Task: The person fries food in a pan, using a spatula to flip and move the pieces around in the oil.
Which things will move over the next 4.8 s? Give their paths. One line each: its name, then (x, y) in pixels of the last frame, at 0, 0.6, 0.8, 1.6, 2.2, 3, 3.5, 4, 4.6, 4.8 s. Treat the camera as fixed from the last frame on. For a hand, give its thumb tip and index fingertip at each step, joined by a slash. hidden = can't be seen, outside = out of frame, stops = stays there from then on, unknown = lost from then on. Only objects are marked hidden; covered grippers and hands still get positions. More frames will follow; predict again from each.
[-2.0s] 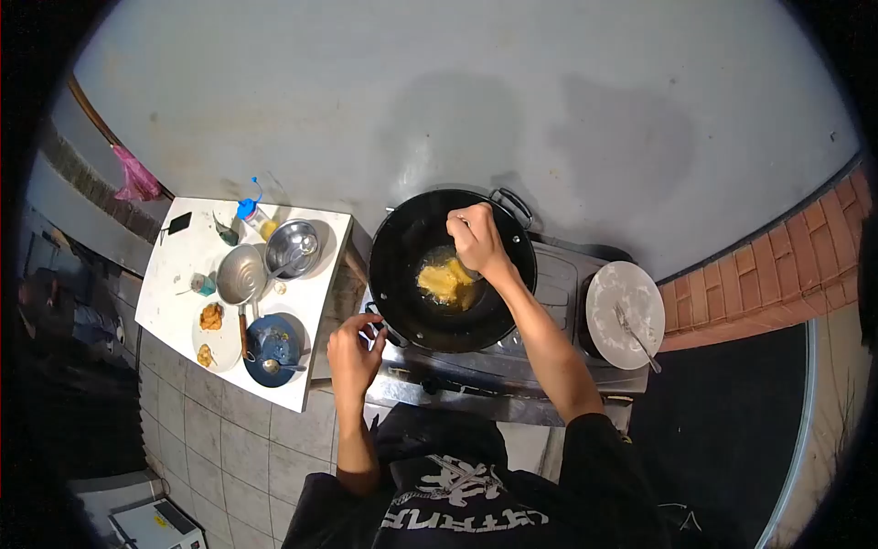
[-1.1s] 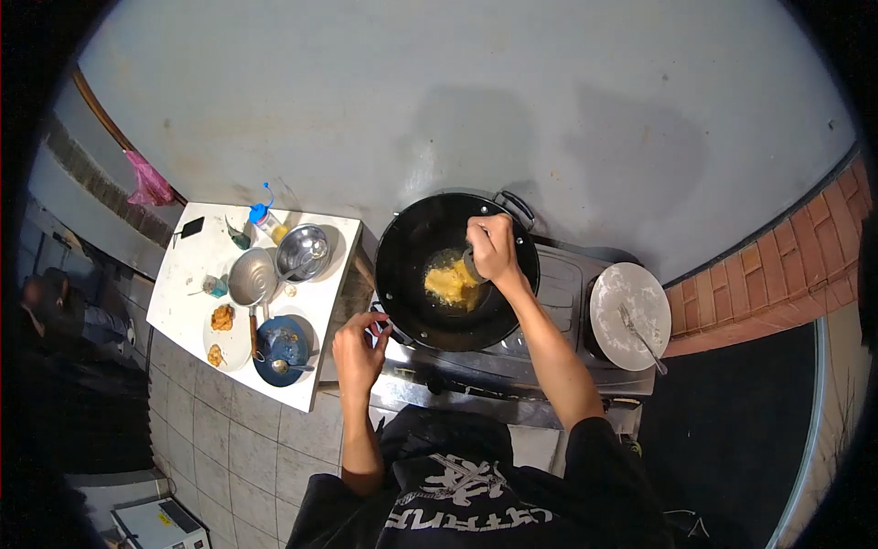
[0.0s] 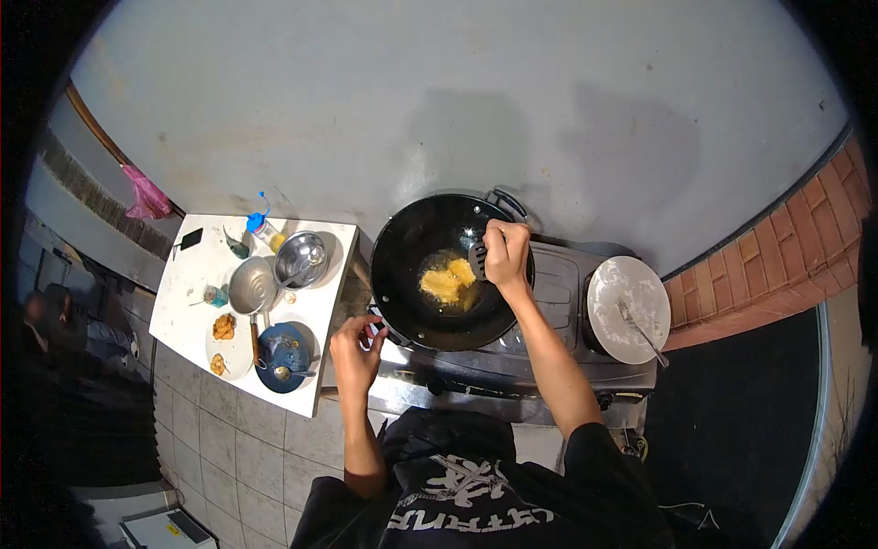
black slotted spatula: (480, 257) (492, 260) (498, 267) (478, 273) (489, 267) (481, 300) (474, 293) (491, 274) (483, 264) (473, 256)
smaller golden fritter: (461, 270) (461, 270) (461, 270) (447, 263) (453, 266) (458, 273) (458, 273) (454, 260) (441, 259) (431, 253)
right hand: (489, 228)/(496, 244) (512, 242)/(512, 257) (516, 241)/(518, 255) (484, 274)/(492, 271) (498, 272)/(506, 272) (475, 267)/(492, 264) (475, 260)/(491, 261) (510, 255)/(517, 257) (501, 254)/(508, 256) (496, 243)/(498, 247)

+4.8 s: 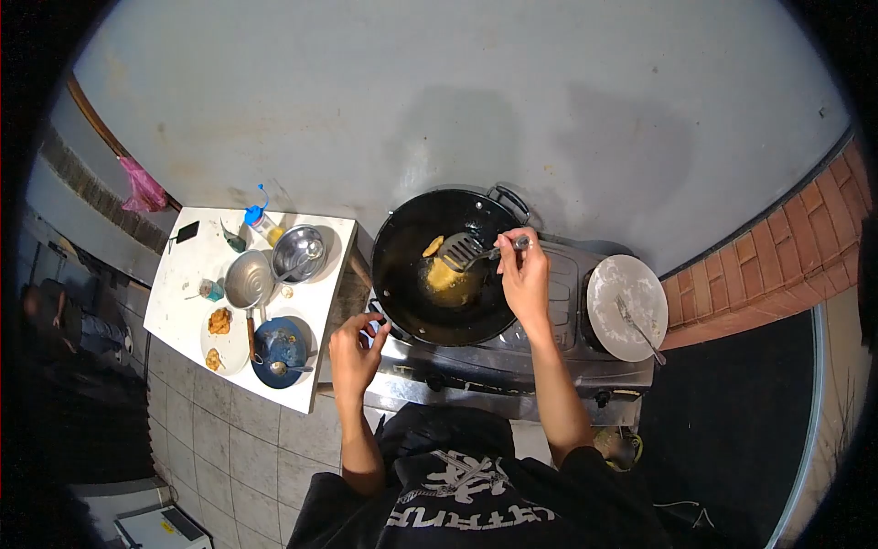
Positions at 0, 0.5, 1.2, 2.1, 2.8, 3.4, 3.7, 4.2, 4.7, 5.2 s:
black slotted spatula: (477, 251) (468, 241) (474, 266) (462, 265) (466, 271) (458, 263) stops
smaller golden fritter: (434, 247) (437, 261) stops
right hand: (501, 238)/(502, 242) (482, 234)/(489, 237) (480, 262)/(490, 259) (468, 257)/(478, 254) (480, 266)/(486, 263) (471, 247)/(478, 245) (461, 238)/(471, 238) (476, 244)/(483, 245) (465, 239)/(473, 239) (474, 237)/(480, 237)

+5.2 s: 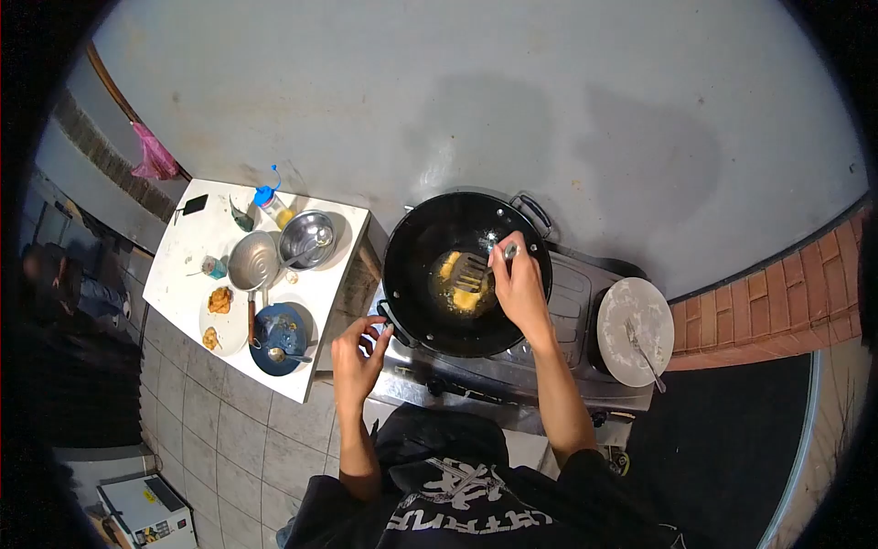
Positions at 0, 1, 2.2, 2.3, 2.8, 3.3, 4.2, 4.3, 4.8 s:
black slotted spatula: (479, 270) (498, 305) (483, 296) (480, 293) (478, 281) (480, 266) (478, 293) (477, 292) (488, 271)
right hand: (495, 249)/(501, 250) (528, 293)/(532, 296) (495, 286)/(501, 290) (494, 283)/(500, 287) (498, 269)/(505, 272) (501, 253)/(509, 257) (488, 281)/(495, 282) (489, 280)/(495, 281) (509, 260)/(514, 263)

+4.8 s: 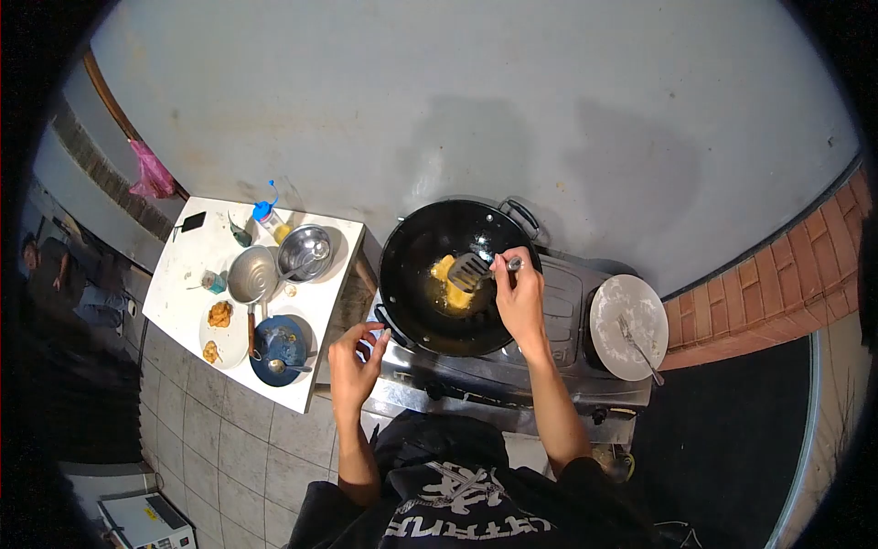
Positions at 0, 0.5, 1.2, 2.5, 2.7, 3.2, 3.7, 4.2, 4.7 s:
black slotted spatula: (479, 270) (481, 289) (468, 277) (483, 277) (481, 278) (480, 283) (475, 281) (476, 277) (468, 285)
left hand: (388, 334)/(379, 330) (391, 333)/(383, 327) (384, 318)/(375, 315) (402, 356)/(392, 349) (401, 358)/(391, 351) (400, 343)/(392, 337) (404, 336)/(393, 326) stops

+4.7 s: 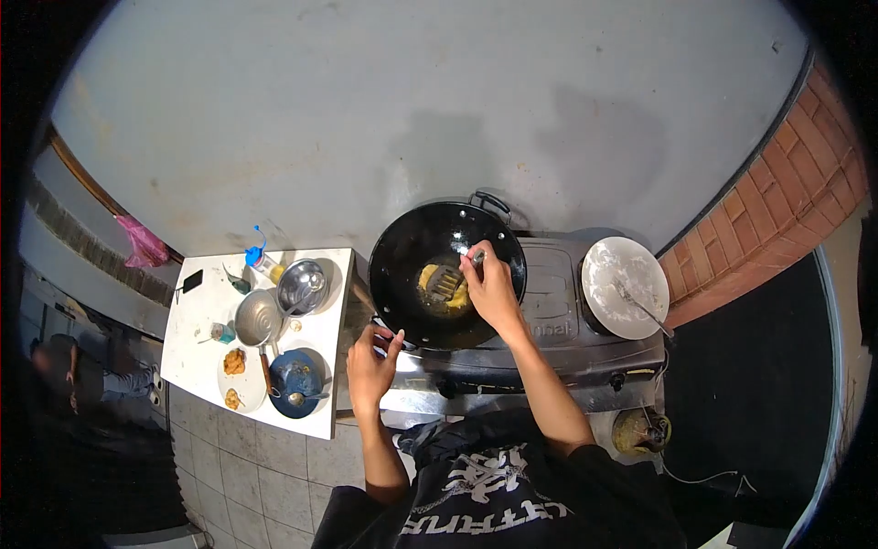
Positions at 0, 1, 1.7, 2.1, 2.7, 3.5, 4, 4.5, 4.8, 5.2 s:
black slotted spatula: (450, 279) (454, 276) (456, 274) (456, 273) (482, 276) (482, 285) (481, 290) (488, 281) (483, 283) (480, 282)
left hand: (403, 333)/(387, 338) (399, 338)/(385, 340) (381, 333)/(377, 347) (392, 342)/(386, 350) (398, 346)/(390, 351) (393, 352)/(378, 344) (378, 350)/(375, 349) (366, 358)/(352, 349) (389, 358)/(379, 350) (396, 354)/(389, 349)
right hand: (462, 256)/(471, 256) (462, 259)/(472, 259) (468, 262)/(477, 260) (470, 268)/(477, 265) (495, 265)/(502, 265) (492, 270)/(499, 271) (489, 277)/(497, 277) (491, 243)/(501, 247) (479, 242)/(491, 243) (476, 241)/(481, 236)

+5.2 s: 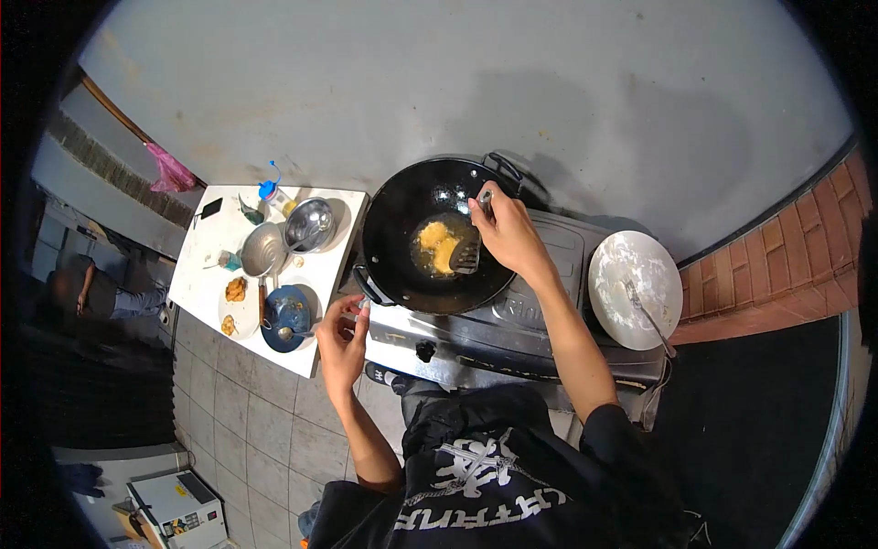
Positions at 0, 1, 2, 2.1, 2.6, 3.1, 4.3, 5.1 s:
black slotted spatula: (468, 248) (463, 248) (467, 245) (465, 245) (455, 249) (455, 253) (493, 253) (463, 249)
right hand: (470, 204)/(480, 200) (459, 204)/(472, 195) (459, 205)/(473, 191) (455, 205)/(470, 194) (431, 221)/(444, 207) (433, 222)/(446, 207) (515, 229)/(519, 233) (470, 207)/(479, 213)

